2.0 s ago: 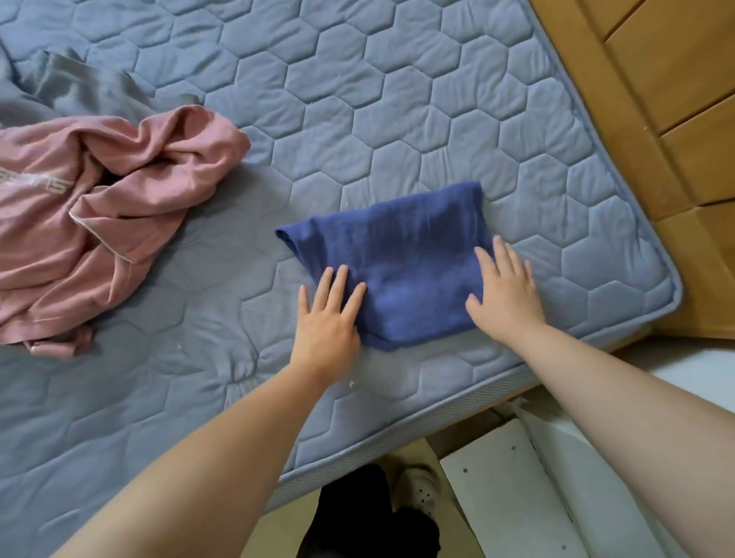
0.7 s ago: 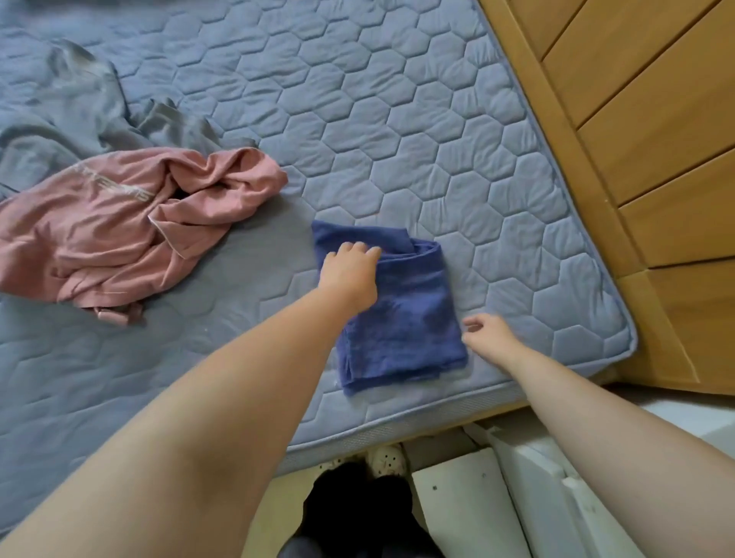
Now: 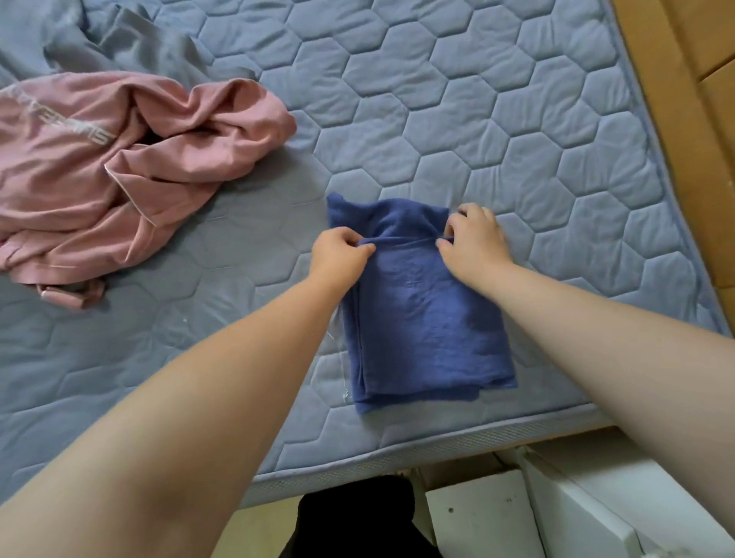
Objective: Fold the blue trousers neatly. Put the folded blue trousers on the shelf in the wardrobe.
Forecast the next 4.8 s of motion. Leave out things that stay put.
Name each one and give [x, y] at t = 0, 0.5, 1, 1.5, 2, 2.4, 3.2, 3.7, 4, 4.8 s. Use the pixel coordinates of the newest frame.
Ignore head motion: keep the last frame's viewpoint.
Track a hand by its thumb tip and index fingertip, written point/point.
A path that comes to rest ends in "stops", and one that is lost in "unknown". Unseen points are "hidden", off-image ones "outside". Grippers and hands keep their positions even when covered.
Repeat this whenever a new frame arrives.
blue trousers: [423, 308] [409, 304] [409, 304] [413, 328] [411, 327] [410, 328] [404, 321] [421, 331] [576, 349] hidden
left hand: [369, 244]/[366, 245] [368, 302]/[368, 260] [374, 397]/[387, 337] [371, 382]/[374, 381] [336, 304]/[346, 300] [321, 304]/[313, 286] [363, 320]/[315, 295] [386, 323]/[370, 323] [538, 347]/[497, 287] unknown
right hand: [440, 236]/[449, 233] [448, 277]/[456, 234] [442, 401]/[436, 334] [468, 378]/[461, 386] [456, 304]/[460, 305] [430, 290]/[453, 296] [448, 314]/[481, 290] [470, 331]/[468, 324] [620, 389]/[613, 344] unknown

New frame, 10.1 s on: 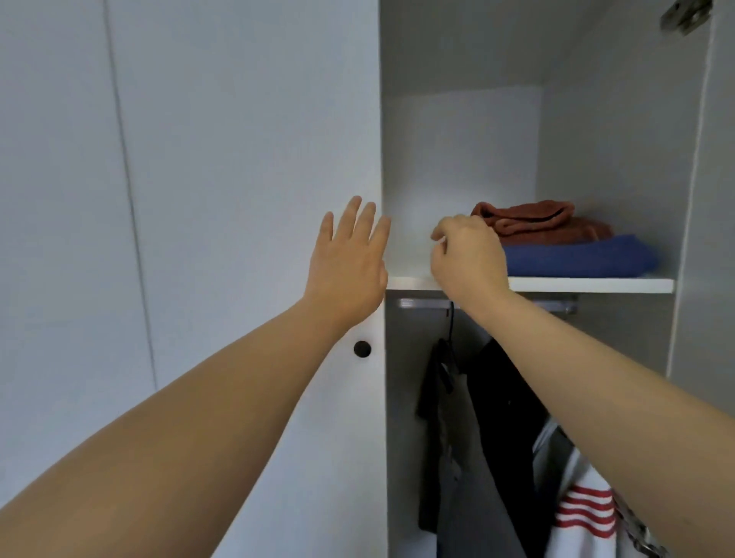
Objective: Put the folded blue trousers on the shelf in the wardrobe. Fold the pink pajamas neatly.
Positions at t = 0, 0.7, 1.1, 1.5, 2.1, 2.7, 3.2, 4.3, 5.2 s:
left hand: [384, 255]/[386, 207] outside unknown
right hand: [447, 239]/[439, 237] outside unknown

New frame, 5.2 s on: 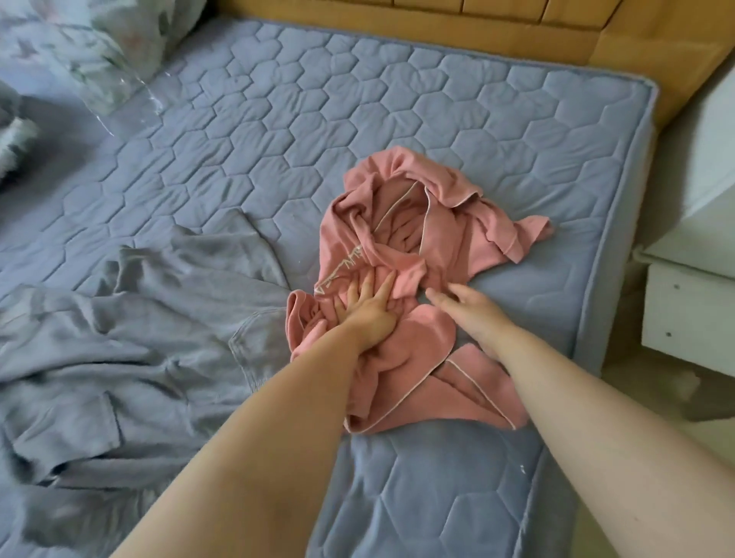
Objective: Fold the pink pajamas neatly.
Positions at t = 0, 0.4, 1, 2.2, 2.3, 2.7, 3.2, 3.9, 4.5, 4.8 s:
pink pajama top: [408, 282] [313, 378] outside hidden hidden hidden hidden outside [337, 430] [326, 483]
left hand: [402, 298]/[392, 267] [389, 452]/[417, 370] [293, 332]/[283, 366] unknown
right hand: [425, 290]/[434, 286] [449, 402]/[442, 398] [421, 408]/[374, 363] unknown

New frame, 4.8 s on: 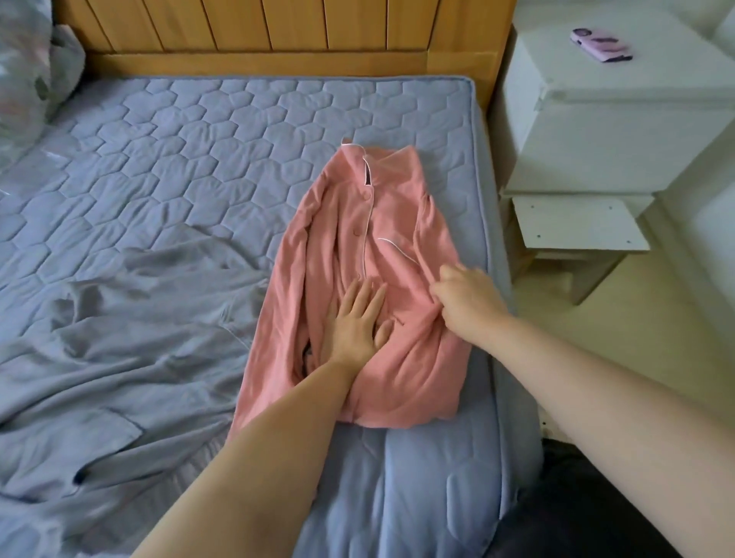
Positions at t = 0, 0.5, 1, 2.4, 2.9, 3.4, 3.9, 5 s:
pink pajama top: [367, 282] [383, 276] [384, 278] [371, 334] [376, 318] [393, 328] [407, 315] [389, 375]
left hand: [389, 322]/[385, 295] [402, 313]/[408, 296] [412, 288]/[420, 293] [323, 386]/[329, 367] [391, 455]/[414, 377] [405, 414]/[415, 405] [413, 393]/[430, 390] [354, 556]/[346, 469]
right hand: [451, 295]/[440, 296] [428, 342]/[424, 338] [530, 275]/[532, 247] [483, 372]/[490, 345] [468, 383]/[462, 371] [517, 368]/[504, 347] [465, 396]/[460, 381] [433, 533]/[427, 453]

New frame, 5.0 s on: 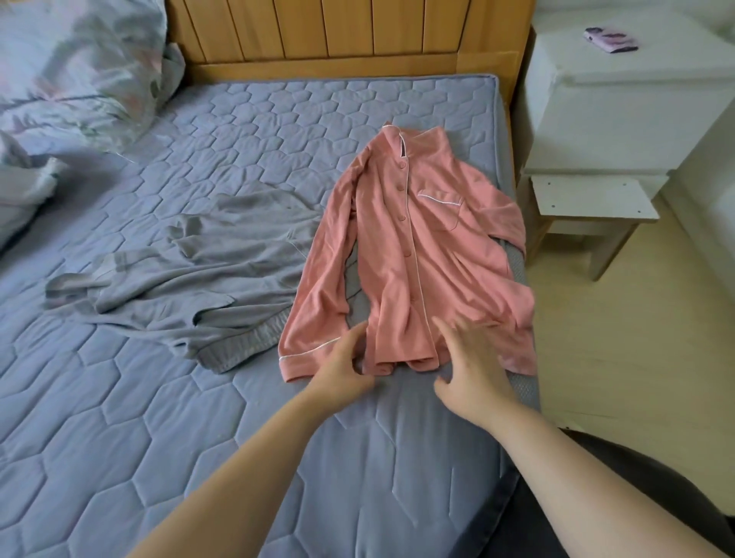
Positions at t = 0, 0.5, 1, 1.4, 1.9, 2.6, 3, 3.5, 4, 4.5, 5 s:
pink pajama top: [411, 253] [411, 246] [407, 256] [408, 254] [413, 249] [416, 255] [419, 256] [422, 256] [415, 262] [410, 264] [403, 275]
left hand: [380, 376]/[377, 322] [297, 316]/[308, 306] [379, 368]/[391, 339] [420, 387]/[430, 332] [412, 298]/[407, 304] [433, 356]/[434, 349] [423, 351]/[431, 337] [432, 347]/[424, 346] [422, 385]/[408, 388] [455, 289]/[439, 259] [463, 280]/[453, 248]
right hand: [440, 377]/[438, 319] [439, 313]/[437, 311] [459, 364]/[487, 329] [524, 346]/[515, 335] [576, 310]/[568, 310] [579, 318]/[556, 331] [592, 326]/[591, 323] [632, 345]/[618, 318] [562, 381]/[558, 385] [530, 288]/[530, 288] [522, 224]/[517, 227]

